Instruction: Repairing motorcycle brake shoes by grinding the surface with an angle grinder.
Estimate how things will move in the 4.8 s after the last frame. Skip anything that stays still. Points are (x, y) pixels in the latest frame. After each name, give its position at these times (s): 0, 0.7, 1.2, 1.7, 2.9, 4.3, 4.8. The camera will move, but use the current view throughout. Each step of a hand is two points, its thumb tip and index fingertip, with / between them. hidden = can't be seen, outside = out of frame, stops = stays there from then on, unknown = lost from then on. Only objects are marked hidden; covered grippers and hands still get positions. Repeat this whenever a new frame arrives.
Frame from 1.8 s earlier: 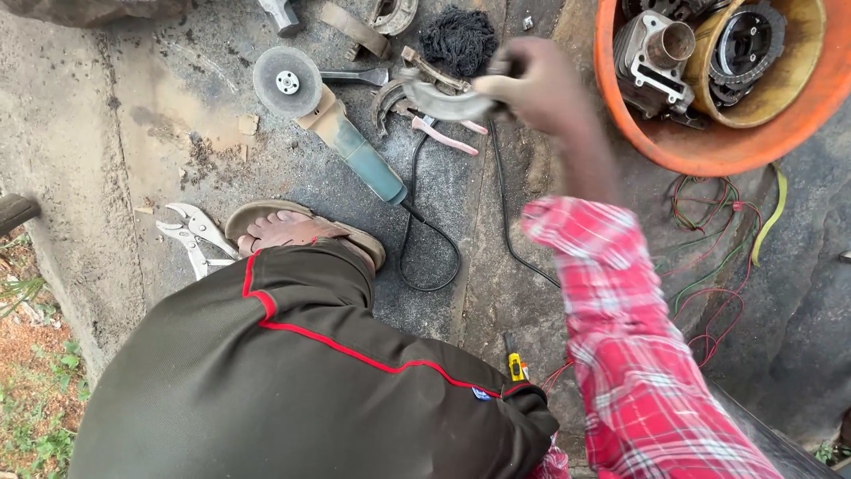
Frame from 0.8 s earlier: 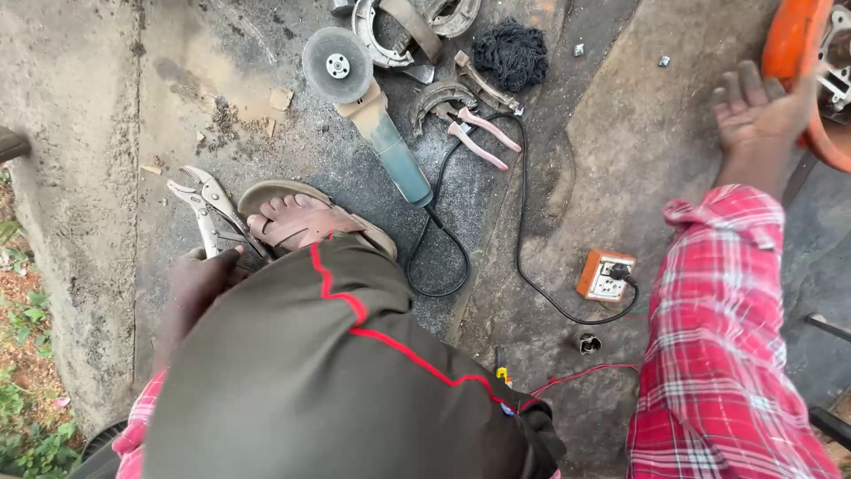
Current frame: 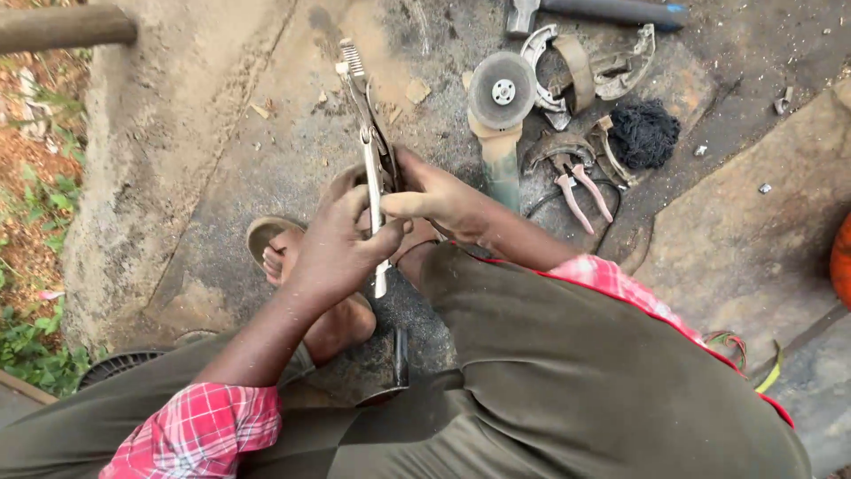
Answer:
curved silver brake shoe: (533, 67) (533, 67) (626, 37) (304, 193) (274, 101) (135, 27) (327, 88)
silver locking pliers: (371, 153) (303, 137) (275, 101) (286, 145) (386, 135) (399, 166) (309, 126)
left hand: (405, 233)/(389, 202) (338, 207)/(341, 156) (326, 173)/(291, 107) (303, 185)/(331, 204) (278, 140)/(282, 106) (178, 76)/(188, 65) (314, 109)/(347, 98)
right hand: (388, 218)/(365, 172) (547, 93)/(570, 76) (604, 63)/(632, 7) (407, 154)/(406, 112) (424, 204)/(377, 134) (427, 193)/(417, 169) (431, 133)/(447, 101)

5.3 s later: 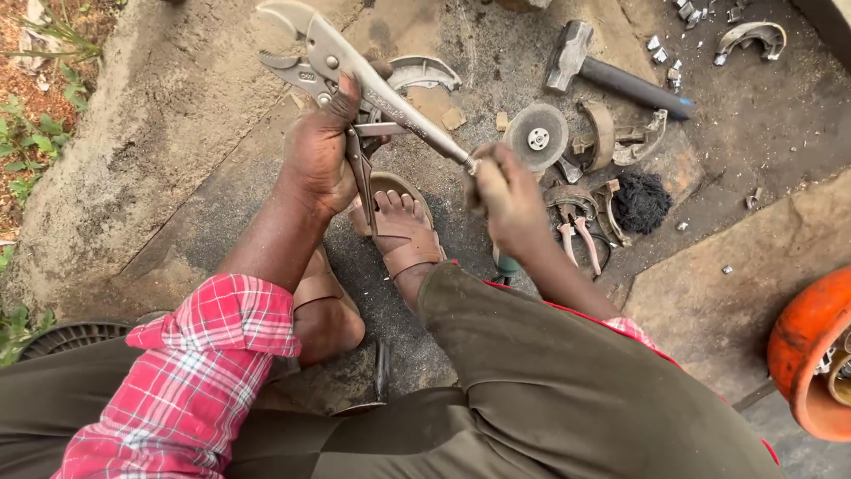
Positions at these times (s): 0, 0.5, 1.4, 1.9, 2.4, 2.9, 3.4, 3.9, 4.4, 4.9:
curved silver brake shoe: (420, 69) (420, 69) (320, 56) (373, 62) (395, 58) (546, 4) outside outside outside outside
silver locking pliers: (359, 93) (365, 94) (424, 173) (407, 151) (424, 143) (470, 86) (479, 97) (450, 101) (446, 102) (439, 105)
left hand: (346, 77)/(380, 72) (350, 73)/(385, 71) (305, 99)/(274, 15) (342, 114)/(348, 43) (341, 131)/(315, 95) (424, 212)/(442, 219) (400, 213)/(429, 235) (402, 214)/(430, 248) (400, 215)/(418, 258) (409, 227)/(356, 184)
right hand: (489, 145)/(483, 164) (489, 169)/(465, 185) (448, 248)/(411, 194) (426, 224)/(415, 182) (417, 205)/(409, 174) (419, 140)/(424, 92) (412, 143)/(418, 103) (397, 152)/(400, 125) (394, 150)/(398, 130) (391, 136)/(401, 127)

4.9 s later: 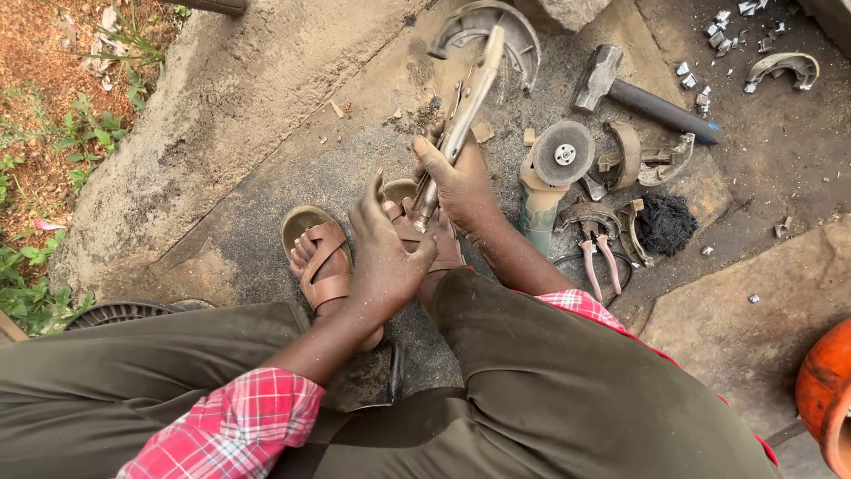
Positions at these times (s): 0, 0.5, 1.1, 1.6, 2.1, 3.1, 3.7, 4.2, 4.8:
curved silver brake shoe: (497, 21) (438, 103) (415, 85) (429, 95) (426, 97) (426, 97) (440, 109) (442, 115) (443, 118)
silver locking pliers: (465, 113) (395, 132) (386, 107) (399, 124) (378, 135) (378, 135) (376, 125) (380, 128) (380, 133)
teal angle grinder: (547, 188) (547, 188) (546, 192) (538, 196) (578, 147) (509, 168) (501, 148) stops
left hand: (427, 225)/(382, 182) (360, 168)/(378, 146) (387, 140)/(374, 121) (388, 160)/(372, 129) (554, 260)/(551, 212) (390, 163)/(356, 129) (381, 160)/(376, 141) (386, 164)/(379, 145) (386, 165)/(378, 140)
right hand: (420, 140)/(429, 135) (457, 214)/(456, 190) (526, 215)/(556, 203) (514, 219)/(517, 215) (587, 157)/(559, 138) (485, 205)/(510, 174) (475, 180)/(496, 160) (472, 166)/(494, 154) (472, 165)/(494, 153)

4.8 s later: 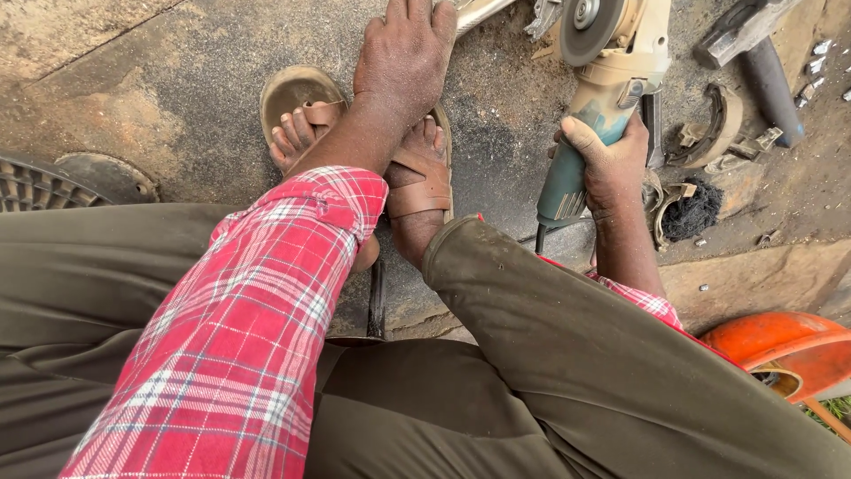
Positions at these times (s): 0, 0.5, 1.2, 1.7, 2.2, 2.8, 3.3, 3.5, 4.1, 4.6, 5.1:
curved silver brake shoe: (545, 16) (549, 14) (549, 4) (551, 2) (552, 1) outside stops
silver locking pliers: (476, 13) (475, 11) (451, 9) (450, 8) (447, 10) (453, 3) stops
teal angle grinder: (605, 100) (604, 106) (610, 97) (611, 94) (610, 90) (607, 92) (609, 86) (611, 81) (612, 71) (611, 84) (608, 85)
left hand: (429, 43)/outside (428, 33)/outside (443, 32)/(424, 9) (434, 24)/(422, 15) (441, 30)/(425, 18) (441, 29)/(428, 1) (438, 17)/outside (436, 20)/outside (436, 23)/outside (436, 22)/outside (436, 19)/outside
right hand: (566, 119)/(587, 106) (566, 126)/(589, 111) (566, 121)/(600, 98) (566, 118)/(602, 94) (564, 114)/(599, 94) (562, 115)/(594, 99) (562, 109)/(593, 95) (562, 105)/(592, 91) (567, 89)/(597, 82) (567, 105)/(591, 96) (561, 107)/(588, 98)

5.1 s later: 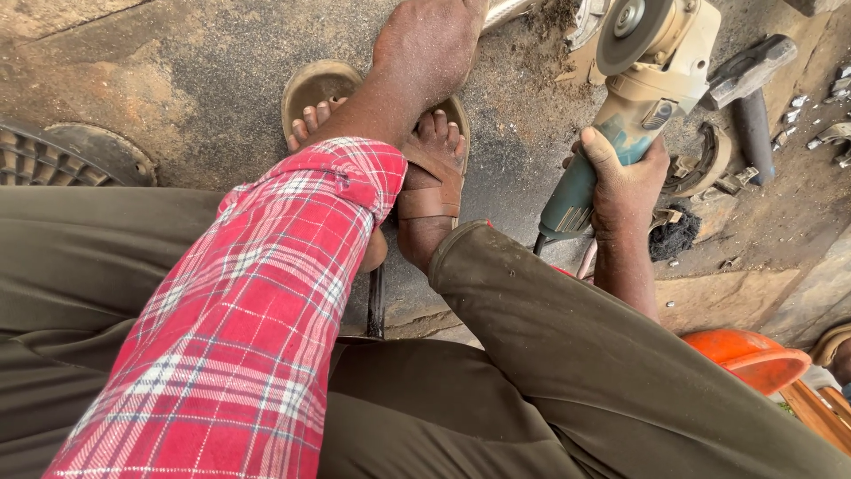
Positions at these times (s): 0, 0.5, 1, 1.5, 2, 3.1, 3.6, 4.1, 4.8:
silver locking pliers: (504, 12) (504, 14) (503, 15) (502, 13) (501, 14) outside (497, 2) (493, 7) (483, 11)
teal angle grinder: (633, 113) (635, 107) (638, 104) (633, 116) (634, 110) (631, 133) (622, 127) (622, 124) (618, 118)
left hand: (467, 27)/(467, 4) (469, 28)/(472, 7) (466, 31)/(466, 10) (470, 31)/(466, 12) (473, 34)/(467, 10) (476, 32)/outside (471, 35)/outside (475, 33)/outside (476, 26)/(459, 2)
right hand: (587, 129)/(610, 123) (590, 121)/(615, 117) (592, 119)/(618, 115) (589, 129)/(611, 124) (590, 123)/(611, 121) (589, 147)/(608, 139) (580, 143)/(605, 131) (583, 140)/(604, 130) (578, 133)/(599, 122)

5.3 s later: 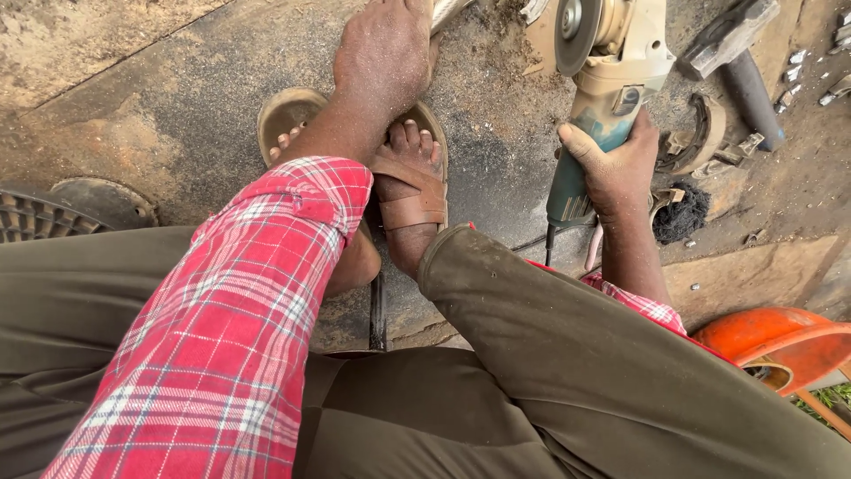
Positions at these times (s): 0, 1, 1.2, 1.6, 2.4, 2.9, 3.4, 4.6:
curved silver brake shoe: (535, 11) (535, 3) outside outside (541, 3) (544, 5) (546, 4) (542, 11)
silver locking pliers: (449, 12) (448, 8) outside (455, 0) (455, 6) (457, 7) (458, 6) (453, 11)
teal angle grinder: (604, 104) (595, 93) (603, 90) (598, 89) (603, 78) (609, 69) (618, 55) (601, 83)
right hand: (560, 128)/(596, 106) (553, 116)/(588, 98) (559, 117)/(590, 99) (555, 117)/(587, 99) (558, 103)/(593, 85) (566, 95)/(603, 75) (571, 83)/(608, 61) (559, 105)/(588, 91)

